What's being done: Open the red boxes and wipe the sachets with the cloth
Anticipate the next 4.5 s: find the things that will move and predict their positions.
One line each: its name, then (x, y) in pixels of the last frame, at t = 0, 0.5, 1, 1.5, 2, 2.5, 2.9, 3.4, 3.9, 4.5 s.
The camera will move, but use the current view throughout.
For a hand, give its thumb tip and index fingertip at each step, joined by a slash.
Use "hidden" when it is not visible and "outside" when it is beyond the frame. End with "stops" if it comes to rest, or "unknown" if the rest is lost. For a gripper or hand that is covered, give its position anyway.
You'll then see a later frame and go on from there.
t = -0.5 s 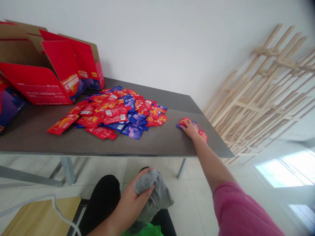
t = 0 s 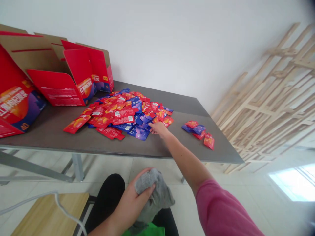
gray cloth: (155, 193) (134, 160) (145, 184) (147, 179) (163, 174) (149, 192) (143, 188) (137, 184) (160, 167) (142, 187)
blue sachet: (145, 122) (157, 148) (167, 156) (159, 162) (175, 168) (197, 135) (194, 143) stops
red sachet: hidden hidden hidden hidden hidden (158, 121) (158, 121) (165, 122) (154, 151) (155, 165)
left hand: (155, 182)/(155, 171) (134, 156)/(127, 142) (147, 171)/(150, 164) (155, 178)/(158, 170) (167, 176)/(171, 169) (150, 183)/(150, 180) (144, 177)/(144, 174) (138, 173)/(138, 169) (162, 172)/(166, 166) (154, 172)/(153, 164)
right hand: (148, 123)/(151, 128) (162, 152)/(159, 146) (178, 160)/(175, 163) (164, 171)/(166, 153) (179, 162)/(166, 154) (188, 139)/(200, 134) (164, 129)/(164, 126) (163, 122)/(163, 124) (169, 158)/(160, 160) (165, 162)/(162, 162)

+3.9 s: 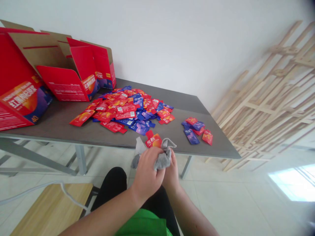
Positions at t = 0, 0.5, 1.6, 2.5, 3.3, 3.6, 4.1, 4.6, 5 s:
gray cloth: (160, 156) (143, 173) (154, 184) (148, 183) (155, 148) (150, 174) (160, 183) (165, 167) (142, 174)
red sachet: (154, 141) (155, 152) (200, 132) (203, 135) stops
red sachet: (163, 113) (163, 113) (163, 113) (164, 114) (156, 161) (169, 151) (172, 158) (174, 148) (181, 154)
left hand: (162, 161)/(166, 156) (154, 160)/(153, 154) (157, 166)/(161, 169) (154, 166)/(155, 166) (156, 150)/(155, 145) (159, 171)/(158, 163) (166, 183)/(167, 180) (168, 177)/(173, 170) (141, 174)/(146, 166)
right hand: (168, 149)/(160, 151) (164, 152)/(162, 153) (193, 131)/(202, 128) (169, 124)/(167, 118) (162, 149)/(158, 150) (177, 145)/(173, 145) (180, 150)/(169, 143) (182, 143)/(169, 137) (187, 146)/(177, 143)

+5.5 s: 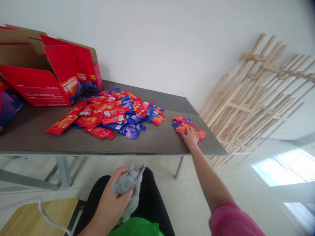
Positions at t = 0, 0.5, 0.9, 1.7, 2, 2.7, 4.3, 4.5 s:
gray cloth: (130, 187) (128, 185) (125, 190) (134, 206) (133, 198) (143, 195) (132, 189) (129, 187)
red sachet: (158, 119) (157, 119) (158, 129) (144, 179) (164, 185) (164, 169) (184, 129) (183, 130)
left hand: (130, 184)/(132, 176) (128, 181)/(131, 174) (129, 173)/(130, 167) (144, 173)/(147, 171) (142, 166)/(144, 165) (150, 172)/(149, 168) (133, 184)/(135, 177) (130, 185)/(132, 176)
right hand: (182, 131)/(186, 127) (155, 125)/(158, 118) (159, 135)/(157, 133) (163, 173)/(162, 154) (168, 159)/(158, 151) (171, 150)/(161, 144) (187, 123)/(189, 122) (184, 124)/(189, 121)

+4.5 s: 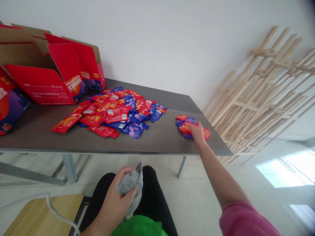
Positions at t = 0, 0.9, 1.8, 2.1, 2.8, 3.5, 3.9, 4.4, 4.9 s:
gray cloth: (132, 186) (123, 178) (140, 174) (148, 175) (144, 181) (133, 185) (125, 186) (135, 215) (142, 194)
blue sachet: (133, 131) (142, 145) (153, 159) (167, 165) (182, 136) (189, 122) stops
blue sachet: hidden hidden (138, 127) (138, 127) (138, 127) (135, 128) (147, 148) (157, 183) (164, 171)
left hand: (133, 184)/(135, 176) (124, 170)/(121, 164) (152, 172)/(152, 164) (157, 172)/(159, 165) (148, 178)/(150, 173) (139, 178)/(140, 175) (133, 171)/(132, 171) (150, 182)/(153, 175) (152, 178)/(148, 167)
right hand: (188, 124)/(193, 121) (145, 151)/(144, 145) (155, 165)/(161, 150) (166, 159)/(159, 150) unknown

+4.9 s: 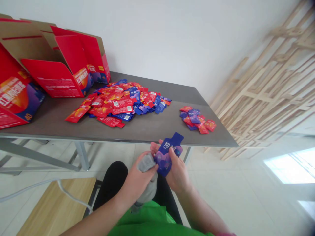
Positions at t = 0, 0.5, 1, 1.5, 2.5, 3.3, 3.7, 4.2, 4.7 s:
gray cloth: (147, 176) (160, 166) (158, 161) (148, 165) (139, 166) (139, 167) (135, 168) (148, 174) (148, 191)
blue sachet: (167, 154) (173, 143) (171, 140) (168, 147) (214, 119) (197, 119) stops
blue sachet: hidden hidden (160, 107) (160, 107) (160, 107) (156, 107) (159, 129) (172, 153) (172, 160)
left hand: (156, 162)/(153, 154) (164, 170)/(169, 162) (161, 166)/(165, 160) (158, 166)/(158, 161) (146, 159)/(143, 157) (143, 161)/(144, 159) (139, 160)/(139, 158) (160, 165)/(158, 155) (162, 174)/(160, 166)
right hand: (172, 147)/(162, 142) (177, 139)/(164, 134) (175, 139)/(163, 134) (175, 144)/(175, 135) (216, 113)/(216, 108) (155, 115)/(158, 109) (159, 148)/(158, 135) (177, 142)/(175, 149) (173, 145)/(168, 142)

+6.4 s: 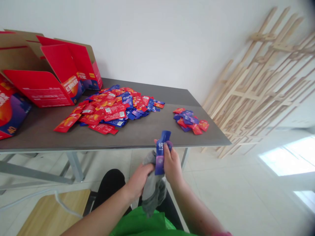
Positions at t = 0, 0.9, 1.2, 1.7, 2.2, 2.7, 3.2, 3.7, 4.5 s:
gray cloth: (154, 187) (143, 181) (143, 181) (136, 176) (136, 177) (136, 189) (119, 146) (138, 169) (161, 163)
blue sachet: (162, 152) (182, 116) (185, 111) stops
blue sachet: hidden (159, 102) (159, 102) (157, 103) (154, 112) (148, 128) (135, 146) (142, 142) (124, 162)
red sachet: (159, 106) (159, 106) (159, 106) (157, 105) (152, 116) (143, 132) (149, 132) stops
left hand: (160, 168)/(163, 168) (145, 172)/(147, 169) (145, 172)/(147, 168) (137, 169)/(141, 164) (137, 169)/(141, 165) (138, 176)/(140, 172) (128, 148)/(121, 139) (136, 153)/(133, 149) (123, 150)/(126, 144)

